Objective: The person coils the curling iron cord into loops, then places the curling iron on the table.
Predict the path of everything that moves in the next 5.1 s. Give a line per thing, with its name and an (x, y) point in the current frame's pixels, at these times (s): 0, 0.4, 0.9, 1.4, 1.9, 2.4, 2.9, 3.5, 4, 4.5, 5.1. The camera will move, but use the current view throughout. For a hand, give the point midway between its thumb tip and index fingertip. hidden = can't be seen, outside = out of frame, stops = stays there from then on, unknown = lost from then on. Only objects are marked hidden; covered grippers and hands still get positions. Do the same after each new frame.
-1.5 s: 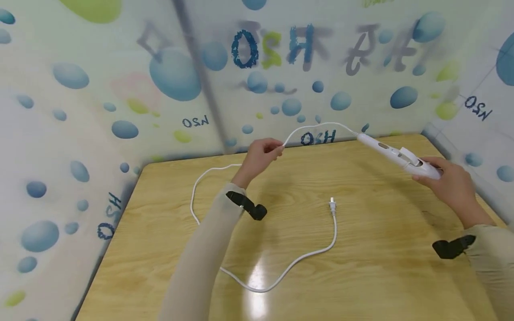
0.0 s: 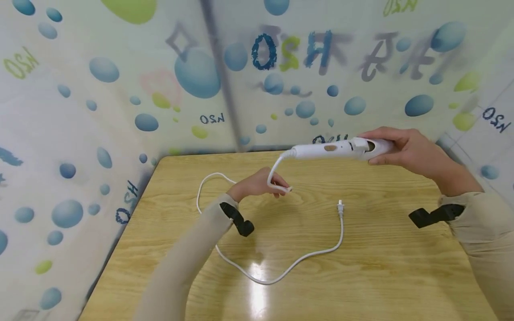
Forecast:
white curling iron with cord: (350, 148) (337, 190) (326, 187) (323, 166) (322, 156) (322, 155) (327, 154) (323, 180) (314, 203) (312, 201) (309, 181)
left hand: (284, 191) (265, 172) (281, 153) (279, 160) (268, 173) (264, 183) (261, 183) (253, 180) (252, 174) (259, 167) (273, 177)
right hand: (361, 150) (350, 183) (336, 185) (334, 169) (335, 160) (334, 158) (338, 158) (336, 179) (327, 198) (325, 198) (324, 182)

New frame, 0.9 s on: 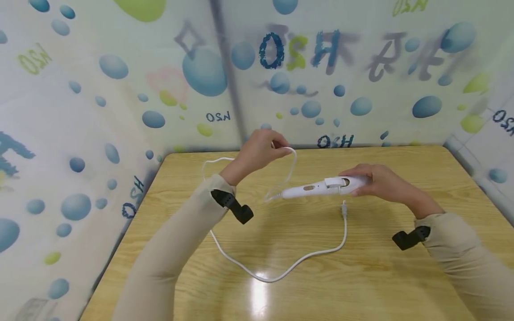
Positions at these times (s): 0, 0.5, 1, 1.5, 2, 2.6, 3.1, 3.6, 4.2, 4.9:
white curling iron with cord: (331, 186) (328, 166) (328, 156) (328, 155) (332, 154) (328, 180) (319, 203) (317, 201) (314, 180) (328, 153)
left hand: (287, 151) (285, 158) (273, 172) (269, 181) (266, 181) (258, 178) (257, 173) (265, 165) (279, 175) (278, 195)
right hand: (341, 185) (340, 169) (341, 160) (340, 158) (344, 158) (341, 178) (332, 198) (330, 198) (329, 182) (341, 160)

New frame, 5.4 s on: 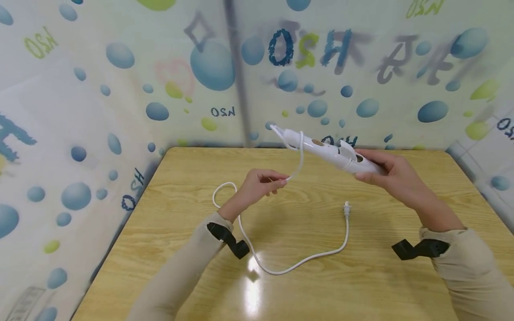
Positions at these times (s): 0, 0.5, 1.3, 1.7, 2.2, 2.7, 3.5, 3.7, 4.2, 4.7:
white curling iron with cord: (338, 155) (341, 175) (324, 211) (324, 202) (324, 188) (331, 168) (340, 159) (342, 157) (334, 177) (331, 202)
left hand: (282, 180) (270, 169) (274, 173) (275, 173) (284, 180) (287, 187) (276, 180) (270, 183) (263, 174) (263, 176)
right hand: (351, 162) (354, 178) (339, 205) (337, 201) (338, 190) (344, 173) (352, 164) (354, 164) (346, 178) (345, 199)

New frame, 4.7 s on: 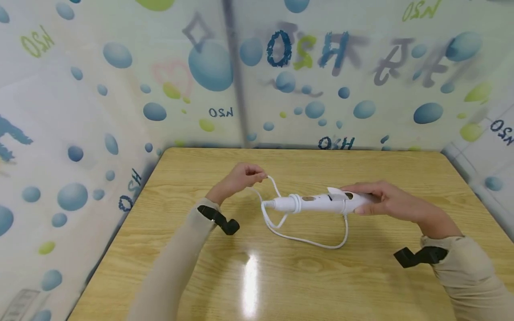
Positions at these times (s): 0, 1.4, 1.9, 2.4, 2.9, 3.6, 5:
white curling iron with cord: (328, 202) (319, 210) (318, 190) (321, 168) (329, 160) (334, 151) (332, 177)
left hand: (261, 176) (278, 179) (285, 187) (289, 191) (280, 189) (273, 185) (256, 175)
right hand: (343, 199) (332, 206) (331, 190) (333, 174) (340, 166) (346, 160) (347, 181)

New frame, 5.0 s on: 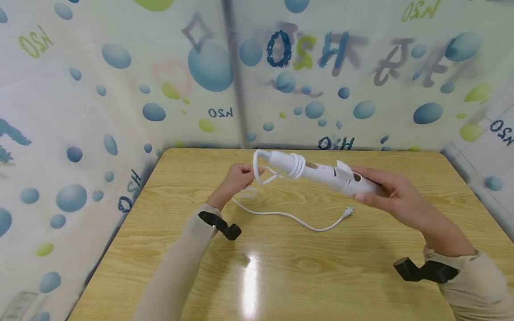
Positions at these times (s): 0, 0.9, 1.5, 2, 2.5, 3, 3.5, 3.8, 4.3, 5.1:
white curling iron with cord: (332, 177) (311, 231) (309, 224) (312, 208) (320, 176) (332, 152) (336, 147) (344, 142) (333, 153) (304, 189)
left hand: (255, 175) (256, 170) (267, 166) (275, 176) (274, 186) (279, 202) (271, 192) (266, 192) (255, 185) (250, 175)
right hand: (348, 182) (325, 224) (323, 221) (326, 208) (333, 183) (345, 160) (350, 156) (356, 153) (347, 162) (320, 191)

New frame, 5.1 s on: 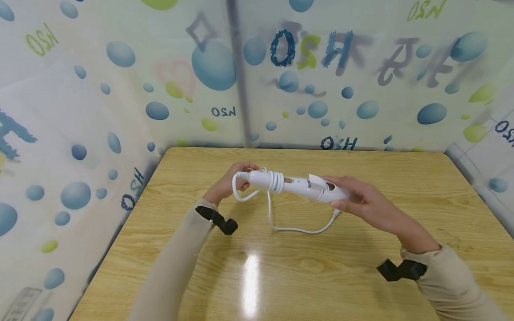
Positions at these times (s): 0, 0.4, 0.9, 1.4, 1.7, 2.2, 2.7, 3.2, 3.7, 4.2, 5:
white curling iron with cord: (308, 188) (304, 210) (303, 226) (308, 217) (313, 207) (318, 179) (323, 163) (334, 152) (342, 146) (330, 162) (339, 154)
left hand: (253, 175) (256, 176) (260, 166) (266, 164) (267, 172) (271, 182) (282, 200) (273, 188) (262, 183) (272, 181) (274, 202)
right hand: (324, 190) (320, 206) (316, 220) (323, 214) (328, 206) (334, 184) (337, 171) (349, 159) (357, 157) (349, 168) (353, 163)

